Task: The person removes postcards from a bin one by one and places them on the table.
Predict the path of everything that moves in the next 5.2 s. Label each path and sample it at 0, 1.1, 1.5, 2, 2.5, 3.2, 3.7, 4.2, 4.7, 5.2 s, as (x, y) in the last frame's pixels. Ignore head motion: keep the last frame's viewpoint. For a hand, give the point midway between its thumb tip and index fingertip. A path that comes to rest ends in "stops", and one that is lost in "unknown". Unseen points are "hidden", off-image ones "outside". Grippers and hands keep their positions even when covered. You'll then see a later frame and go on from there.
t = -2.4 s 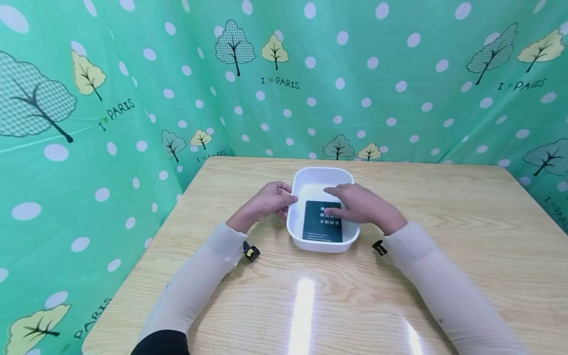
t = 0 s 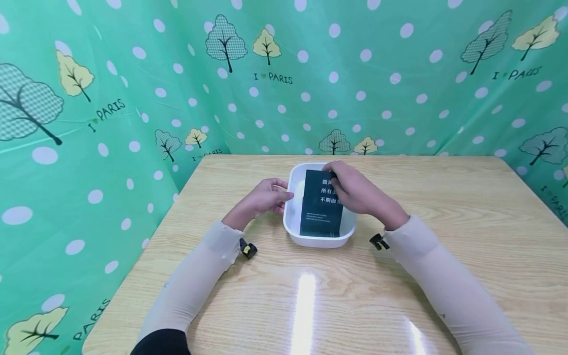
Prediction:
dark green postcard with three lines of small white text: (322, 203) (382, 154) (385, 180) (375, 196) (375, 204) stops
right hand: (326, 175) (406, 133) (398, 154) (380, 177) (375, 187) (374, 192) (368, 179) (335, 177) (318, 194) (315, 209)

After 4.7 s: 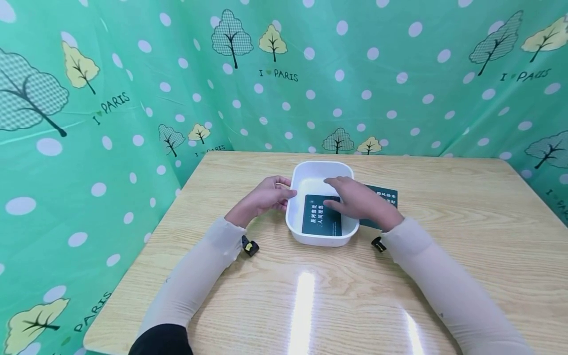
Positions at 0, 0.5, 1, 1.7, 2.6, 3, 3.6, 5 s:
dark green postcard with star and sideways white text: (321, 215) (321, 215) (321, 215) (323, 214) (322, 209) (322, 208) (323, 196) (383, 169)
right hand: (322, 193) (318, 208) (319, 212) (319, 209) (319, 199) (320, 188) (330, 169) (405, 140)

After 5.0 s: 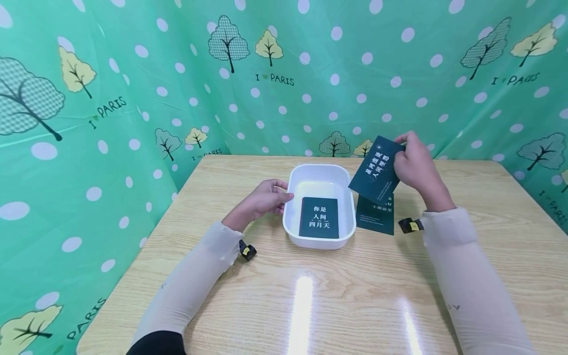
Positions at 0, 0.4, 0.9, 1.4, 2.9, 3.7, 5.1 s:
dark green postcard with star and sideways white text: (378, 171) (385, 179) (382, 200) (380, 205) (375, 210) stops
right hand: (399, 143) (404, 152) (389, 174) (376, 189) (369, 195) (341, 173) (315, 207)

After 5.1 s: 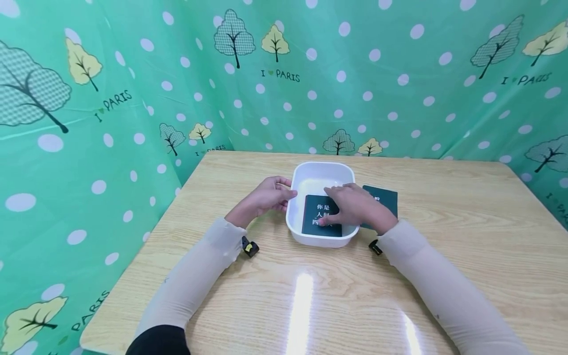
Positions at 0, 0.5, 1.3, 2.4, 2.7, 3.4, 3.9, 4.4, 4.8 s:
dark green postcard reading 你是人间四月天: (322, 216) (323, 216) (323, 211) (325, 201) (339, 182) (379, 159) (396, 171) (393, 191) (388, 197)
right hand: (319, 206) (320, 211) (319, 202) (332, 171) (351, 154) (402, 130) (415, 140) (402, 162) (393, 171)

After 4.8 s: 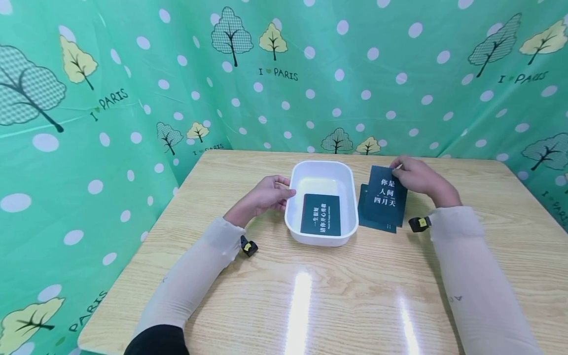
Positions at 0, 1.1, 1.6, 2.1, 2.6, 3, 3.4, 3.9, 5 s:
dark green postcard reading 你是人间四月天: (386, 196) (378, 206) stops
right hand: (391, 169) (377, 190) (376, 192) (376, 193) (369, 177) (356, 165) (335, 175) (321, 190) (319, 208)

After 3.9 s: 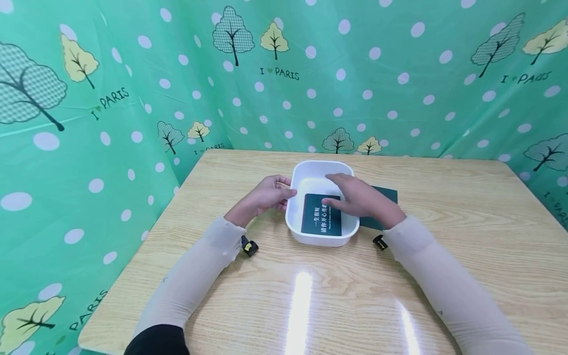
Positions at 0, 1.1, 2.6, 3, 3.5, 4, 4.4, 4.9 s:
dark green postcard reading 一生很短 请你开心勇敢: (321, 215) (322, 214) (321, 209) (322, 208) (327, 201) (346, 160) (381, 146) (399, 151)
right hand: (322, 190) (320, 208) (319, 193) (322, 186) (333, 174) (368, 139) (408, 123) (425, 125)

